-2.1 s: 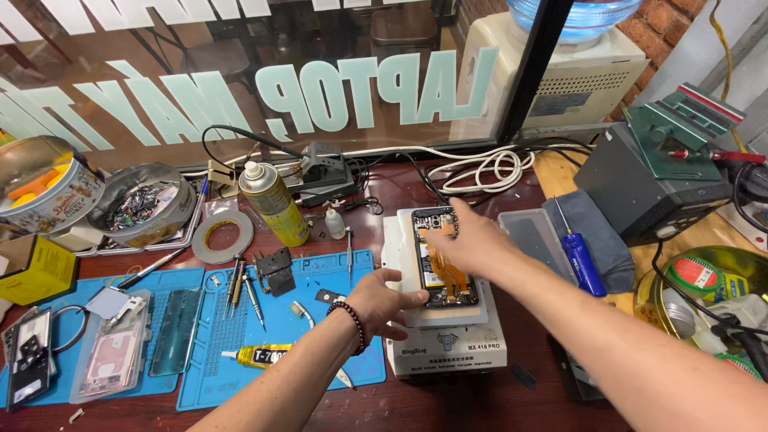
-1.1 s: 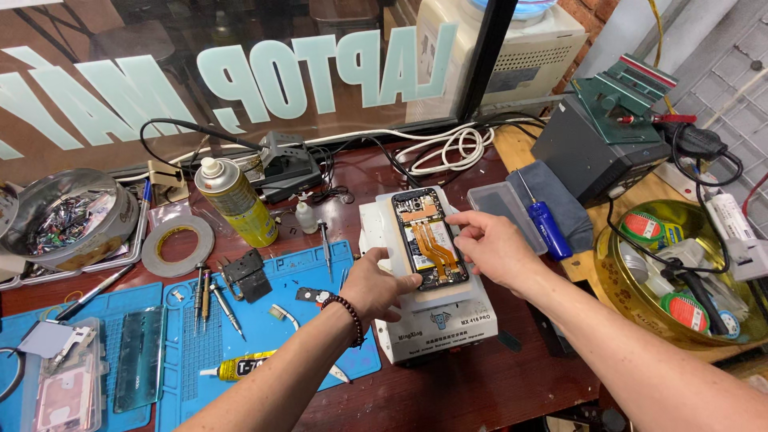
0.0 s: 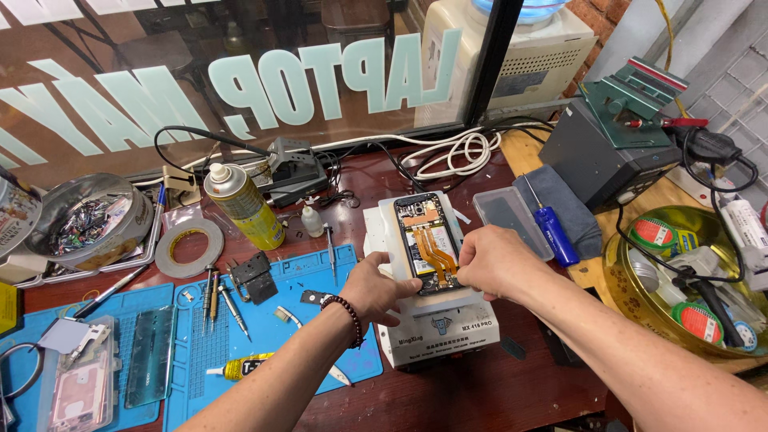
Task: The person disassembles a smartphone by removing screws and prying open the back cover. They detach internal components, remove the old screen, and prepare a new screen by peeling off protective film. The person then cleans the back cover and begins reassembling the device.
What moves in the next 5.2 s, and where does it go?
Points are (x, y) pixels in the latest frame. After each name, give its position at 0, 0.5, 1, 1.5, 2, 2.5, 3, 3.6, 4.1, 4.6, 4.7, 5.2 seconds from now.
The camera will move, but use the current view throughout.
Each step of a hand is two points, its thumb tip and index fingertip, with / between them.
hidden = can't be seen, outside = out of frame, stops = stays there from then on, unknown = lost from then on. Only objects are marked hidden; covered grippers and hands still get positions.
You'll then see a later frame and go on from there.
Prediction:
black smartphone with exposed internals: (430, 244) (429, 243) (431, 244) (431, 244) (430, 243) (431, 244) (430, 245) (431, 239) (430, 241) (439, 219) (440, 208) (409, 209)
left hand: (421, 285)/(389, 259) (420, 284)/(389, 259) (420, 285)/(390, 261) (421, 285)/(390, 262) (420, 283)/(389, 261) (402, 262)/(388, 259) (404, 255)/(407, 253) (402, 254)/(408, 255) (404, 254)/(407, 255) (407, 238)/(404, 250) (408, 215)/(404, 238) (393, 205)/(403, 206)
right hand: (464, 276)/(469, 275) (464, 274)/(466, 273) (460, 229)/(447, 209) (445, 221)/(427, 197) (442, 225)/(425, 199) (457, 278)/(468, 262) (459, 262)/(461, 261) (448, 247)/(453, 247) (448, 246)/(453, 249) (457, 222)/(455, 221) (458, 212)/(458, 211) (452, 207)/(459, 183)

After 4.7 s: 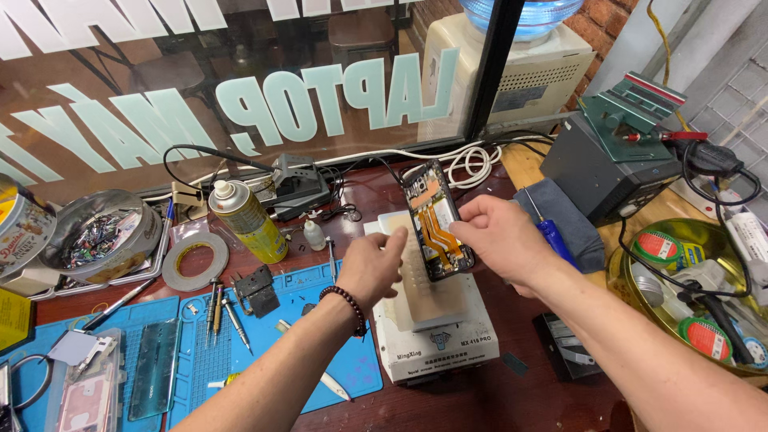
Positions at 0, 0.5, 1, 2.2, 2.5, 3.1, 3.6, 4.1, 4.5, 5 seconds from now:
black smartphone with exposed internals: (437, 222) (405, 224) (410, 232) (408, 217) (407, 235) (405, 236) (405, 235) (416, 241) stops
left hand: (404, 229)/(402, 252) (390, 220)/(400, 221) (402, 226)/(416, 224) (400, 194)/(416, 212) (401, 229)/(419, 227) (340, 259)/(342, 258) (361, 257)/(363, 263) (372, 240)/(372, 245) (341, 241)/(337, 236) (317, 271)/(312, 262)
right hand: (454, 227)/(455, 225) (445, 223)/(451, 199) (423, 281)/(430, 214) (441, 246)/(432, 221) (432, 276)/(422, 218) (422, 270)/(425, 226) (420, 273)/(424, 224) (477, 231)/(482, 229) (475, 232)/(476, 243) (395, 268)/(391, 262)

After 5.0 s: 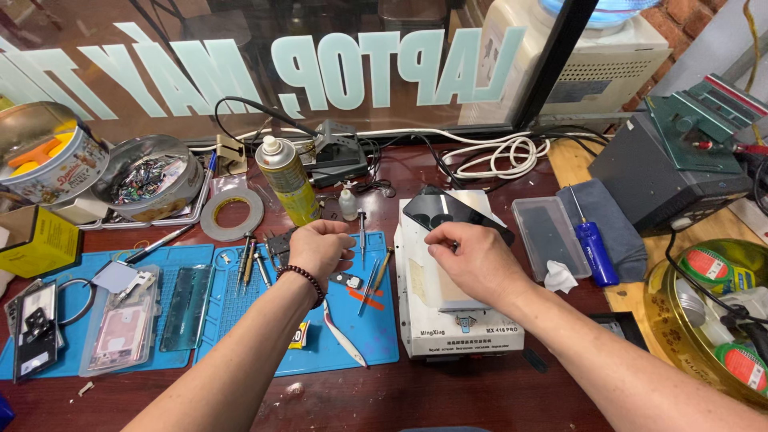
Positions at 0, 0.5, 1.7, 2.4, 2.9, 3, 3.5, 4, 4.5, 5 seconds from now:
black smartphone with exposed internals: (457, 217) (446, 226) (452, 218) (444, 219) (444, 221) (444, 221) (443, 220) (443, 219) (442, 221) (452, 224)
left hand: (350, 241)/(346, 232) (407, 229)/(399, 209) (437, 243)/(423, 214) (432, 241)/(422, 211) (435, 240)/(424, 213) (434, 240)/(423, 212) (431, 241)/(423, 212) (416, 229)/(409, 207) (378, 234)/(374, 225) (265, 268)/(232, 272)
right hand: (431, 249)/(427, 242) (446, 255)/(452, 227) (460, 255)/(459, 220) (454, 257)/(456, 220) (455, 257)/(458, 220) (455, 258)/(457, 220) (456, 260)/(458, 221) (455, 259)/(459, 222) (453, 261)/(455, 213) (369, 253)/(367, 246)

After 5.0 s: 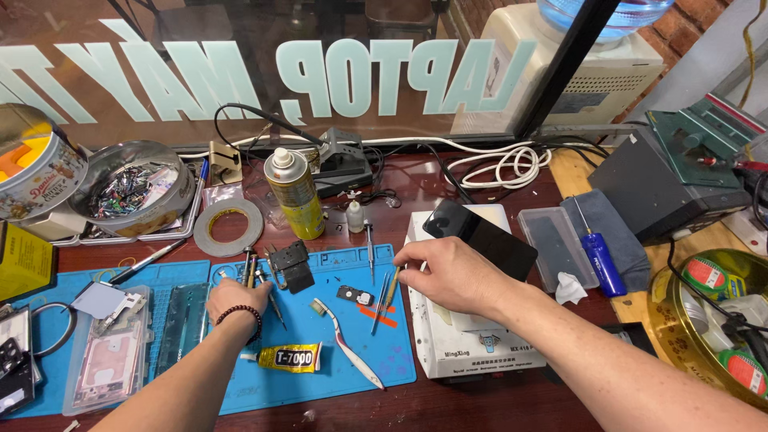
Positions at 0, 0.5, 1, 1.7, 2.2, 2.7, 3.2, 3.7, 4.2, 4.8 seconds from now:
small thin metal pry blade: hidden hidden hidden (372, 237) (546, 244) (535, 228) (511, 217) (504, 214) stops
left hand: (270, 286)/(233, 291) (242, 271)/(236, 273) (256, 272)/(239, 278) (359, 244)/(351, 220) (433, 212)/(426, 203) (445, 197)/(431, 205) (443, 200)/(429, 215) (445, 199)/(431, 216) (448, 197)/(420, 213) (456, 198)/(421, 209)
right hand: (402, 278)/(396, 269) (383, 272)/(381, 263) (371, 278)/(368, 270) (383, 241)/(377, 208) (550, 246)/(546, 246) (536, 232)/(532, 235) (520, 223)/(528, 221) (515, 222)/(520, 219) (512, 229)/(518, 223) (513, 230)/(519, 223)

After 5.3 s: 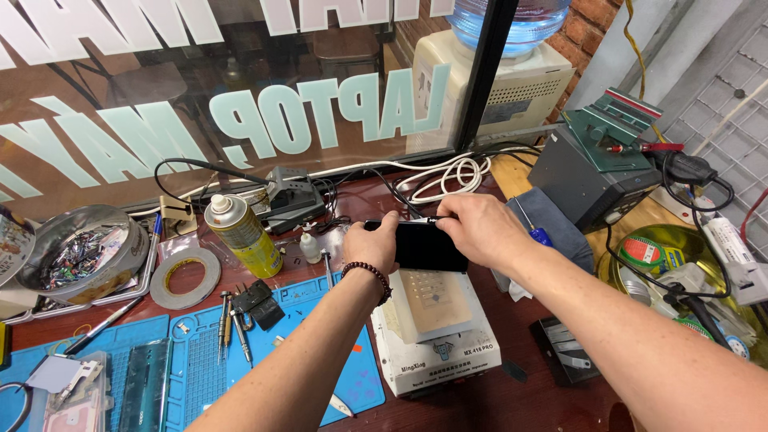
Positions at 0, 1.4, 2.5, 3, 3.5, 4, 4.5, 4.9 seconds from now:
small thin metal pry blade: (432, 220) (450, 225) (436, 220) (428, 218) (426, 218) (417, 221) (423, 220) (431, 219)
right hand: (440, 223)/(444, 217) (457, 227)/(461, 224) (444, 225)/(452, 225) (436, 221)/(441, 220) (435, 224)/(444, 224) (424, 225)/(428, 222) (431, 225)/(435, 221) (439, 224)/(444, 222)

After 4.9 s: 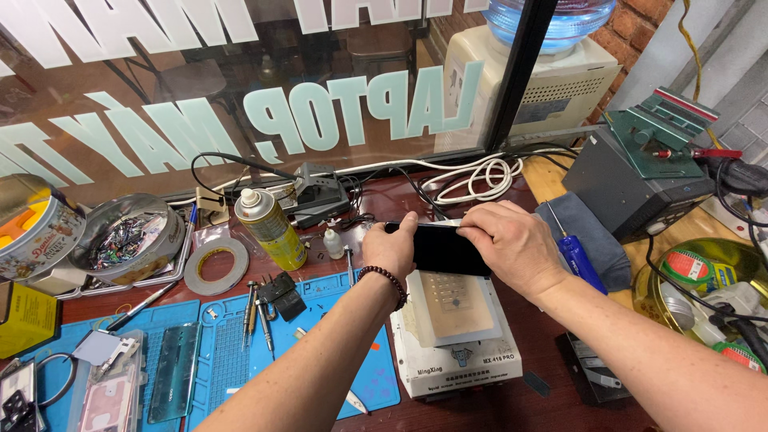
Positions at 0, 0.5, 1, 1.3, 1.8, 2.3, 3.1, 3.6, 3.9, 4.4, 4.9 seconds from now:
black smartphone with exposed internals: (438, 248) (436, 249) (436, 249) (433, 249) (440, 249) (441, 250) (442, 252) (435, 249) (435, 250) (431, 254) (423, 253)
small thin metal pry blade: (455, 223) (450, 223) (445, 224) (433, 224) (428, 219) (430, 222) (426, 227) (433, 219) (432, 225) (431, 227) hidden
left hand: (414, 213)/(405, 230) (414, 213)/(403, 229) (410, 220)/(398, 232) (410, 220)/(401, 233) (394, 216)/(403, 228) (406, 230)/(408, 231) (413, 230)/(402, 233) (409, 226)/(406, 234) (354, 257)/(359, 260) (345, 342)/(350, 337) (336, 351)/(342, 342)
right hand: (463, 229)/(468, 227) (457, 230)/(463, 227) (453, 232)/(461, 230) (441, 229)/(447, 228) (434, 225)/(441, 223) (432, 235)/(442, 231) (435, 231)/(443, 225) (451, 239)/(451, 193) (455, 234)/(448, 202) (448, 240)/(447, 215) (428, 246)/(425, 232)

